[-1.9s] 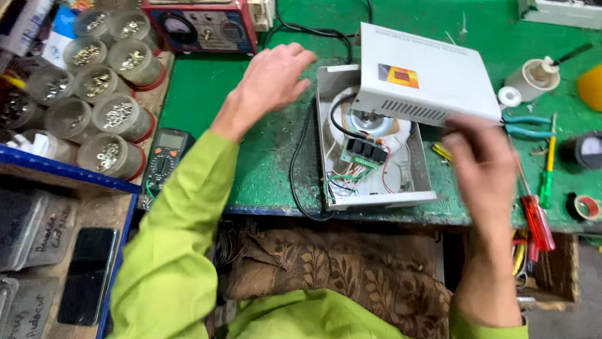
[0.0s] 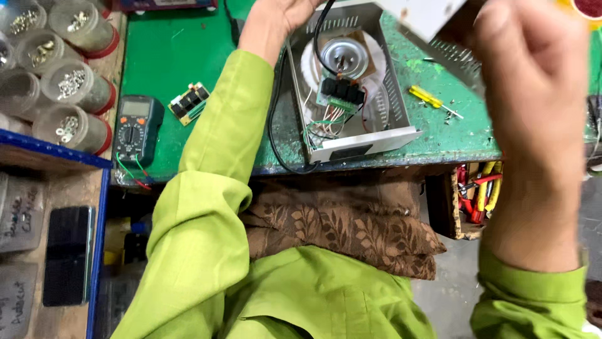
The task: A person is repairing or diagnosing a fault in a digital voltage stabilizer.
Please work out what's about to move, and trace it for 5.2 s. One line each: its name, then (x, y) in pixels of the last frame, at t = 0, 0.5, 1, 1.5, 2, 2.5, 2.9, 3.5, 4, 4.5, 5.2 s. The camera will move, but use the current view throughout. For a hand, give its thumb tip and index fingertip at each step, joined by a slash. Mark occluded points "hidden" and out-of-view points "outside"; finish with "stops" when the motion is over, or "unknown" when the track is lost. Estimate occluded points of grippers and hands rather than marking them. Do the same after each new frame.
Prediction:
white vented metal stabilizer cover: (442, 28) (394, 42) (408, 33) (381, 36) (412, 45) (405, 43) (402, 43) (399, 65) stops
open stabilizer chassis with toroidal transformer: (348, 85) (348, 85) (348, 85) (331, 73) (330, 54) (338, 33) (339, 27) (334, 30) stops
black power plug with cord: (235, 30) (235, 30) (235, 30) (235, 30) (235, 30) (235, 30) (235, 30) (237, 32) (238, 34) (245, 69) (252, 69)
right hand: outside/(473, 37) (417, 134)/(411, 100) (421, 100)/(423, 71) (410, 95)/(410, 58) (415, 101)/(405, 88) (352, 114)/(425, 54) (343, 132)/(413, 70) (394, 136)/(407, 116) (405, 136)/(406, 125) (403, 136)/(401, 127) (401, 135)/(398, 127)

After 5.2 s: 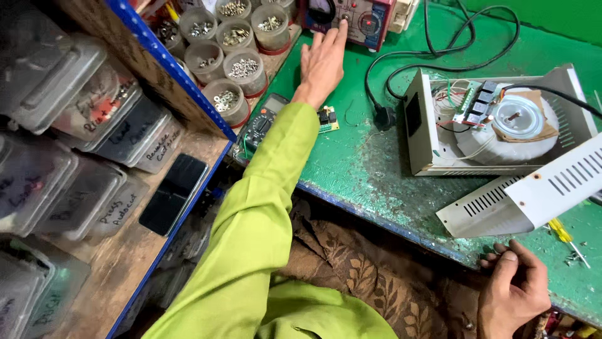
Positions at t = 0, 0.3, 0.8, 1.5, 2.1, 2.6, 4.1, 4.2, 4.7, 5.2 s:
black power plug with cord: (384, 117) (384, 117) (381, 117) (404, 49) (411, 39) (435, 21) (422, 22) (421, 21) (415, 14) (411, 14)
left hand: (330, 57)/(343, 18) (340, 66)/(366, 43) (370, 120)/(377, 110) (409, 64)/(401, 65) (414, 50)/(405, 53) (441, 33)/(439, 21) (433, 26)/(431, 39) (431, 27)/(429, 39) (420, 19)/(421, 26) (412, 20)/(419, 18)
right hand: (514, 253)/(513, 243) (513, 254)/(512, 243) (509, 254)/(508, 244) (507, 255)/(506, 245) (507, 258)/(507, 248) (506, 259)/(500, 254) (504, 262)/(504, 251) (503, 263)/(504, 252) (499, 263)/(501, 253) (503, 263)/(506, 251)

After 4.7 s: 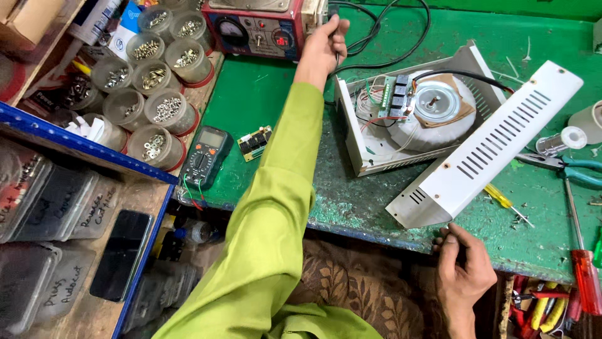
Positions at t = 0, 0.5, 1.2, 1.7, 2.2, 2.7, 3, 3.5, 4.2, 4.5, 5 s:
white vented metal stabilizer cover: (491, 146) (491, 146) (491, 146) (491, 146) (491, 146) (491, 136) (493, 138) (493, 137) (498, 124) (511, 130) (469, 144)
left hand: (339, 16)/(342, 21) (334, 17)/(341, 13) (331, 18)/(335, 13) (329, 33)/(333, 39) (433, 234)/(415, 187) (448, 223)/(439, 209) (441, 220)/(436, 206) (433, 215)/(428, 203) (448, 214)/(445, 210) (458, 221)/(440, 228) (388, 207)/(387, 197)
right hand: (455, 236)/(455, 226) (458, 235)/(458, 224) (460, 235)/(457, 228) (459, 235)/(457, 223) (459, 236)/(458, 227) (460, 240)/(456, 230) (460, 239)/(455, 230) (464, 236)/(461, 227) (555, 113)/(527, 112) (560, 117)/(551, 119) (534, 146)/(530, 167)

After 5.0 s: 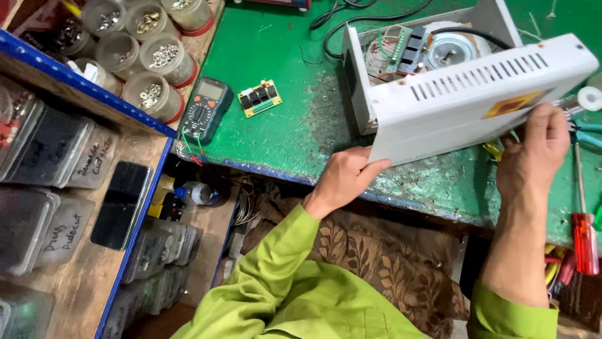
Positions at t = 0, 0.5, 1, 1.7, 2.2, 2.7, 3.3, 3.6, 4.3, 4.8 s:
white vented metal stabilizer cover: (475, 102) (450, 98) (451, 102) (499, 116) (502, 109) (512, 109) (514, 99) (497, 101) (483, 113) (471, 110)
left hand: (386, 163)/(386, 155) (386, 155)/(386, 142) (384, 157)/(381, 150) (419, 194)/(422, 180) (420, 186)/(418, 180) (422, 181)/(428, 169) (422, 174)/(426, 159) (407, 161)/(405, 143) (396, 164)/(392, 151) (392, 161)/(392, 143)
right hand: (542, 103)/(536, 126) (540, 101)/(531, 108) (532, 111)/(534, 99) (542, 103)/(547, 92) (570, 95)/(565, 97) (562, 102)/(560, 105) (574, 105)/outside (572, 102)/outside (567, 124)/outside (557, 110)/(585, 48)

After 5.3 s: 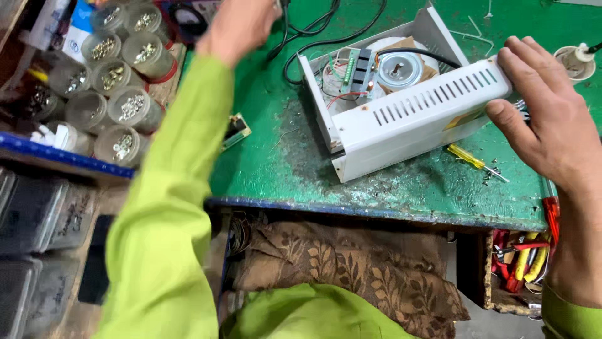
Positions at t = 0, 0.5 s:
right hand: (492, 104)/(504, 51) (520, 92)/(504, 51)

